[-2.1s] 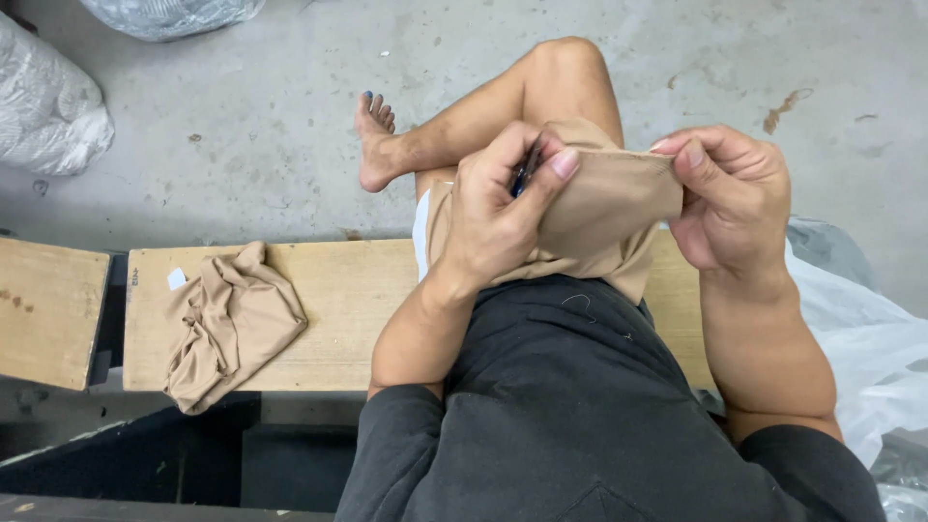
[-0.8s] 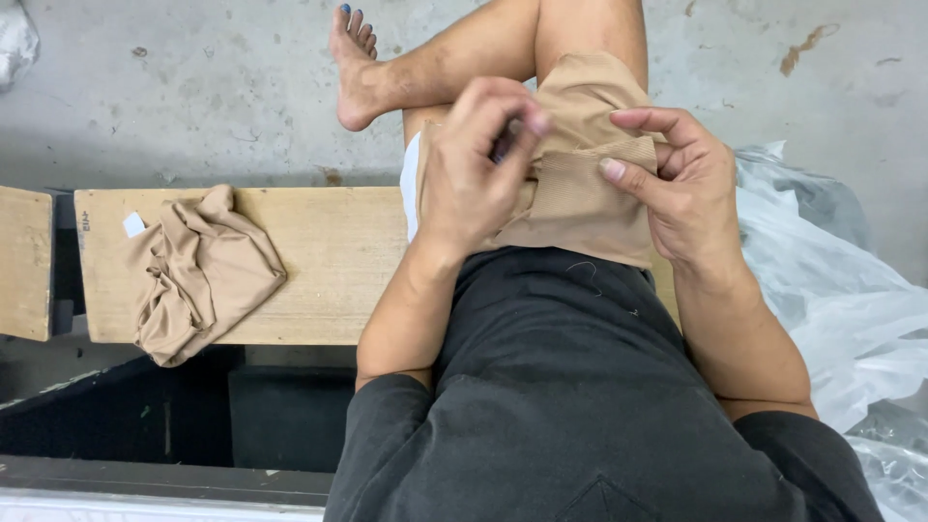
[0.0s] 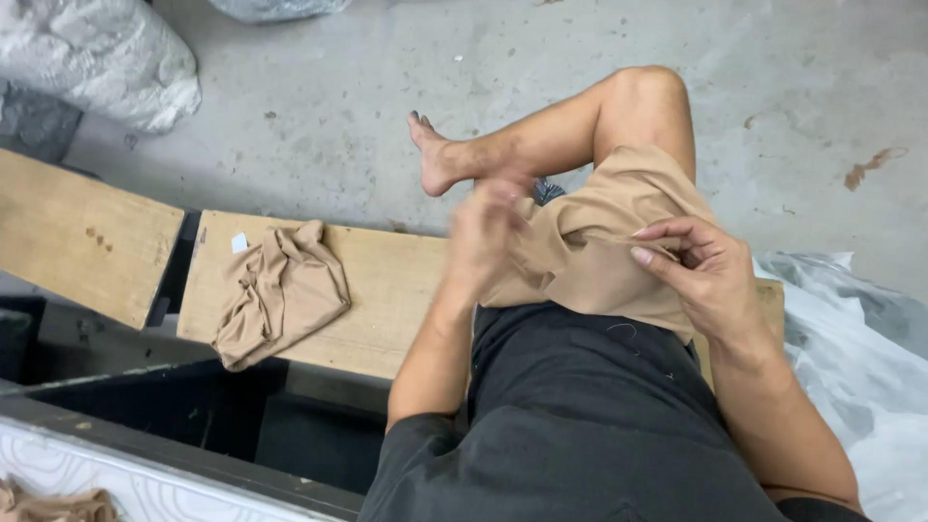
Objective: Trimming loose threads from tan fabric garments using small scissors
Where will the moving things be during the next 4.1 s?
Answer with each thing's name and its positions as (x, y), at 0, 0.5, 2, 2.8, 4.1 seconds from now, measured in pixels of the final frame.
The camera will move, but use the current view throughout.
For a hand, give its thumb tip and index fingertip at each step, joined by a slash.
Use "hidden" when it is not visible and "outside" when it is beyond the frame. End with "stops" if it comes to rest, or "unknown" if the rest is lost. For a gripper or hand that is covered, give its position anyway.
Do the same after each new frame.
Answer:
tan fabric garment: (602, 239) (624, 242) (612, 245) (606, 232) (604, 231)
small blue-handled thread snips: (609, 255) (602, 277) hidden (634, 278) (627, 274)
left hand: (504, 202)/(516, 201) (637, 290)/(636, 267) (538, 221)/(538, 190) (636, 295)/(620, 247) (631, 291)/(618, 245)
right hand: (635, 253)/(643, 236) (641, 271)/(645, 259) (655, 229)/(655, 228) (658, 267)/(645, 252) (650, 271)/(643, 257)

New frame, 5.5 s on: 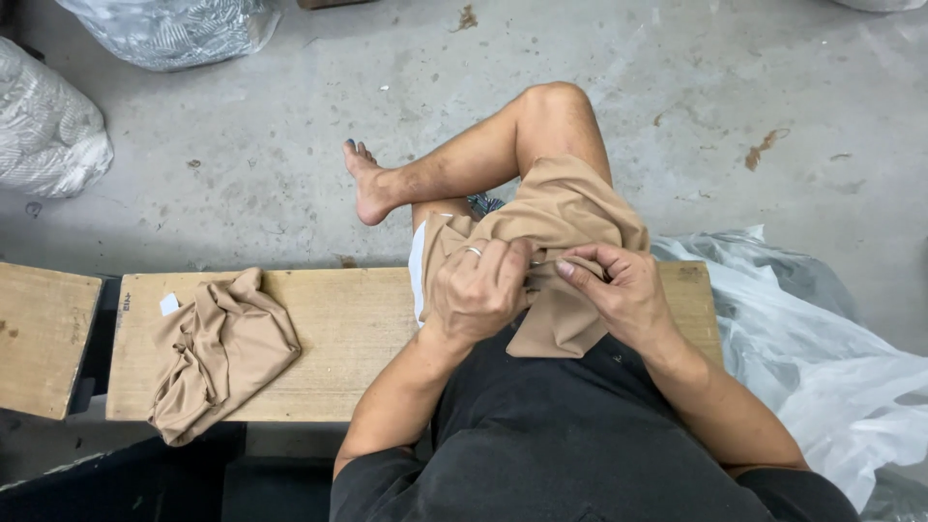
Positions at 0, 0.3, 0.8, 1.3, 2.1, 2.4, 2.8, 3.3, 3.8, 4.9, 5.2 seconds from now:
tan fabric garment: (544, 239) (532, 255) (550, 230) (567, 246) (572, 215) (547, 248) (528, 218) (550, 237) (525, 233) (521, 235) (539, 235)
small blue-handled thread snips: hidden hidden (573, 239) (527, 210) (533, 227) (536, 233) (539, 241) (554, 250) (569, 259) (557, 256) (507, 268)
left hand: (515, 247)/(521, 242) (370, 141)/(350, 176) (610, 241)/(577, 224) (551, 202)/(558, 212) (594, 235)/(594, 220) (526, 181)/(516, 178) (571, 238)/(560, 204) (538, 244)/(519, 198) (572, 276)/(560, 235) (562, 269)/(556, 239) (552, 261)/(527, 223)
right hand: (562, 267)/(561, 258) (612, 224)/(604, 216) (619, 214)/(604, 232) (622, 214)/(617, 217) (609, 226)/(613, 229) (600, 217)/(602, 216) (573, 231)/(576, 229) (589, 216)/(594, 217) (587, 229)/(586, 228) (572, 245)/(575, 250) (573, 238)/(575, 242)

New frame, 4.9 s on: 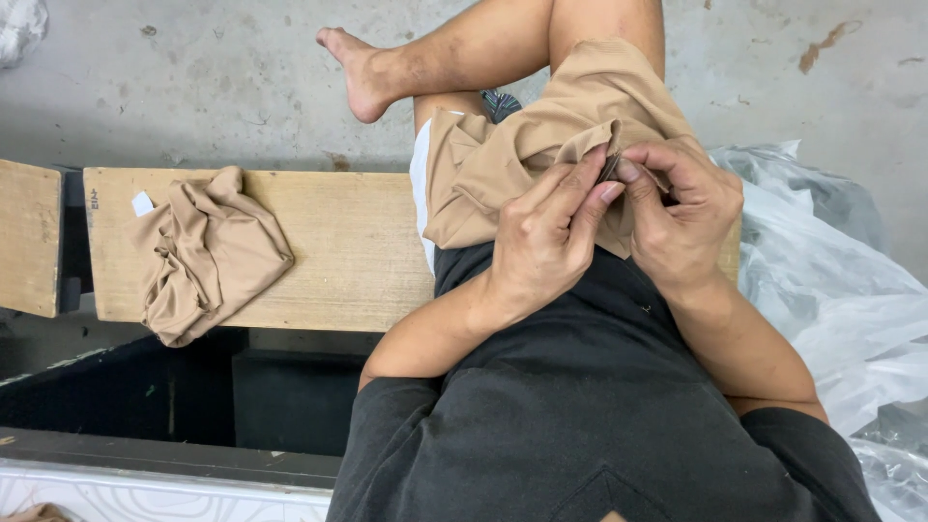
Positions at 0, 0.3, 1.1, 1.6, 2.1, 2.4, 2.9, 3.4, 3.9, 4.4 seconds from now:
tan fabric garment: (558, 138) (583, 138) (590, 155) (589, 157) (596, 169) (606, 170) (602, 171) (583, 164) (591, 173) (577, 185)
small blue-handled thread snips: (608, 168) (543, 181) (526, 161) (543, 175) (564, 148) (567, 134) (548, 131) (527, 124) (549, 139) (580, 138)
left hand: (612, 186)/(609, 145) (603, 176)/(575, 121) (584, 152)/(575, 143) (625, 171)/(563, 163) (630, 141)/(614, 116) (614, 140)/(608, 133) (590, 122)/(592, 134) (563, 112)/(556, 134) (587, 140)/(574, 118) (582, 151)/(608, 135)
right hand: (623, 154)/(626, 161) (627, 145)/(628, 150) (614, 138)/(625, 138) (642, 116)/(645, 115) (644, 114)/(649, 109) (659, 105)/(663, 103) (649, 114)/(614, 60) (634, 78)/(625, 102) (647, 63)/(631, 91) (608, 96)/(600, 100)

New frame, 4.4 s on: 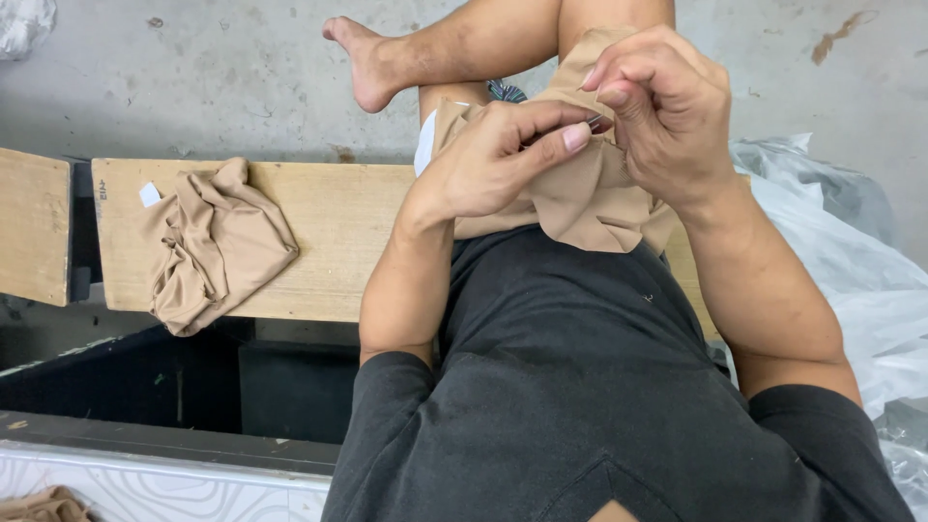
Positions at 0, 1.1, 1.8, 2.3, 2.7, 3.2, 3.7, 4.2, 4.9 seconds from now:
tan fabric garment: (580, 174) (583, 165) (581, 174) (581, 158) (590, 155) (584, 150) (552, 130) stops
small blue-handled thread snips: (583, 126) (544, 118) (547, 124) (539, 93) (571, 145) (523, 114) (570, 135) (614, 155) (606, 153)
left hand: (585, 138)/(612, 123) (579, 124)/(581, 134) (582, 126)/(592, 129) (581, 80)/(571, 83) (610, 133)/(609, 127) (552, 96)/(548, 130) (620, 179)/(604, 103) (608, 172)/(601, 110) (604, 173)/(598, 110)

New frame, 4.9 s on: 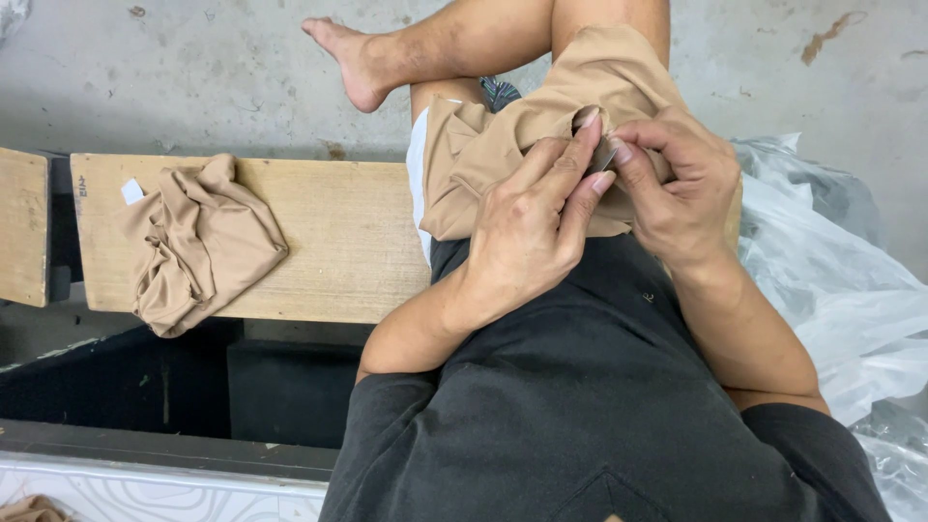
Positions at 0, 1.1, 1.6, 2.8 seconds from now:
tan fabric garment: (551, 128) (580, 153) (557, 126) (552, 131)
small blue-handled thread snips: (602, 157) (548, 115) (613, 164) (595, 166)
left hand: (600, 177)/(595, 113) (584, 113)/(570, 123) (618, 181)/(606, 117) (602, 190)/(591, 133)

